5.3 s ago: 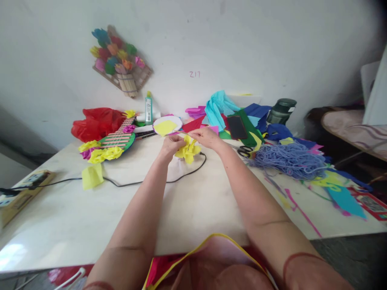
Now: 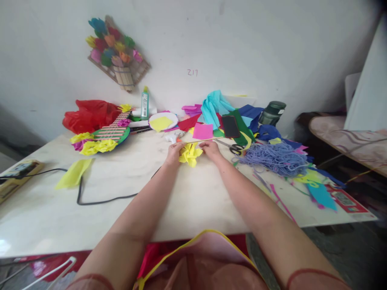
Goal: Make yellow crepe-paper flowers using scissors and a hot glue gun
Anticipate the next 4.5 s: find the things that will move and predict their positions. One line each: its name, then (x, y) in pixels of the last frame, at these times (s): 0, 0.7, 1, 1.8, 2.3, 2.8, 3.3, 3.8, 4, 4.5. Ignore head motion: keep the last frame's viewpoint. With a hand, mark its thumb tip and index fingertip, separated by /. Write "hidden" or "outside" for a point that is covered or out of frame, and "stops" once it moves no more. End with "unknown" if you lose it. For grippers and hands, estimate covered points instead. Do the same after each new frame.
yellow crepe-paper flower: (190, 153) (193, 157) stops
thin wooden stick: (207, 141) (204, 145) (210, 146) (201, 150) stops
left hand: (186, 143)/(183, 147) (191, 146)/(189, 147) (195, 149)/(193, 149) (196, 151)/(196, 152) (196, 152)/(194, 152) stops
right hand: (203, 148)/(199, 147) (209, 139)/(205, 137) (199, 145)/(195, 144) (197, 149)/(194, 151) stops

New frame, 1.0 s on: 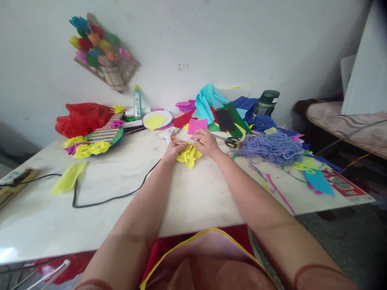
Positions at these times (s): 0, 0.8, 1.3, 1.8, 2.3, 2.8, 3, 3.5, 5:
thin wooden stick: (204, 141) (195, 146) (196, 145) (195, 146) (195, 145) (195, 145) (195, 145) (196, 144) (200, 144)
right hand: (193, 141)/(189, 140) (192, 145)/(189, 147) (192, 145)/(190, 148) stops

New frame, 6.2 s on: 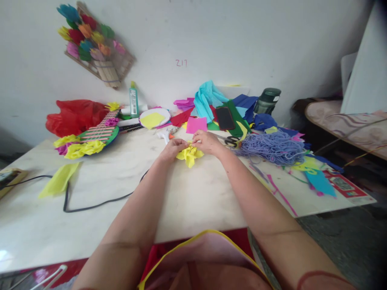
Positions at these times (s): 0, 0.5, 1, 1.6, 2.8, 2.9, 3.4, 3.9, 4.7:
left hand: (192, 145)/(188, 147) (190, 141)/(188, 147) (192, 143)/(189, 143) (190, 141)/(185, 145) (192, 141)/(186, 143) (190, 140)/(188, 137) (189, 145)/(191, 140) stops

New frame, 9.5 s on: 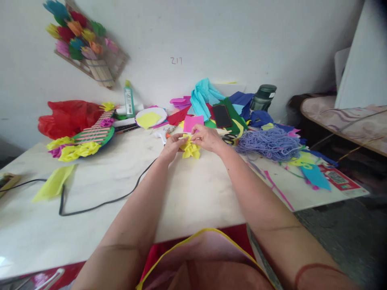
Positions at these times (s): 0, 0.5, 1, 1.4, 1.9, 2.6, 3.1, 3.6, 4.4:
yellow crepe-paper flower: (190, 148) (189, 148) (187, 147) (187, 147) (188, 145) (187, 142) stops
left hand: (189, 139)/(188, 138) (188, 139)/(183, 142) (185, 138)/(180, 139) (186, 139)/(181, 140) (187, 136)/(182, 139) (184, 134)/(180, 138) (182, 134)/(179, 138) stops
right hand: (193, 142)/(191, 142) (191, 140)/(190, 144) (190, 138)/(186, 143) (189, 139)/(188, 144) (190, 139)/(188, 142) (192, 137)/(190, 138) (195, 136)/(193, 137) (197, 135)/(197, 137) (198, 136)/(198, 139)

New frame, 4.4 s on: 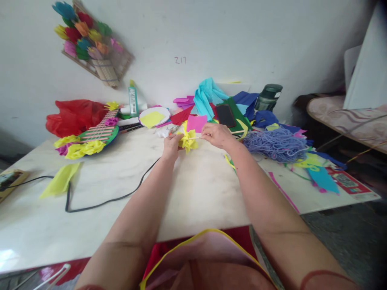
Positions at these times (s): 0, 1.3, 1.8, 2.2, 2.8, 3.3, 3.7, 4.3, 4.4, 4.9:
yellow crepe-paper flower: (189, 140) (192, 141) (193, 139) (193, 140) (183, 133) (175, 129) (156, 123) (133, 123) (130, 122) (154, 125)
thin wooden stick: (212, 134) (214, 136) (215, 136) (214, 137) (212, 136) (218, 143) stops
white hot glue gun: (166, 132) (166, 132) (166, 132) (166, 132) (166, 132) (166, 132) (166, 132) (156, 133) (155, 133) (176, 129)
left hand: (184, 134)/(182, 137) (188, 136)/(186, 131) (188, 142)/(187, 136) (188, 141)/(189, 137) (179, 137)/(179, 133) (169, 132)/(168, 129) (151, 127)/(149, 125) (130, 127)/(128, 126) (126, 127)/(125, 126) (148, 128)/(147, 129)
right hand: (201, 136)/(202, 139) (204, 138)/(205, 140) (206, 137)/(208, 140) (205, 137)/(209, 141) (203, 136)/(205, 139) (207, 139)/(207, 141) (178, 143)/(178, 140) unknown

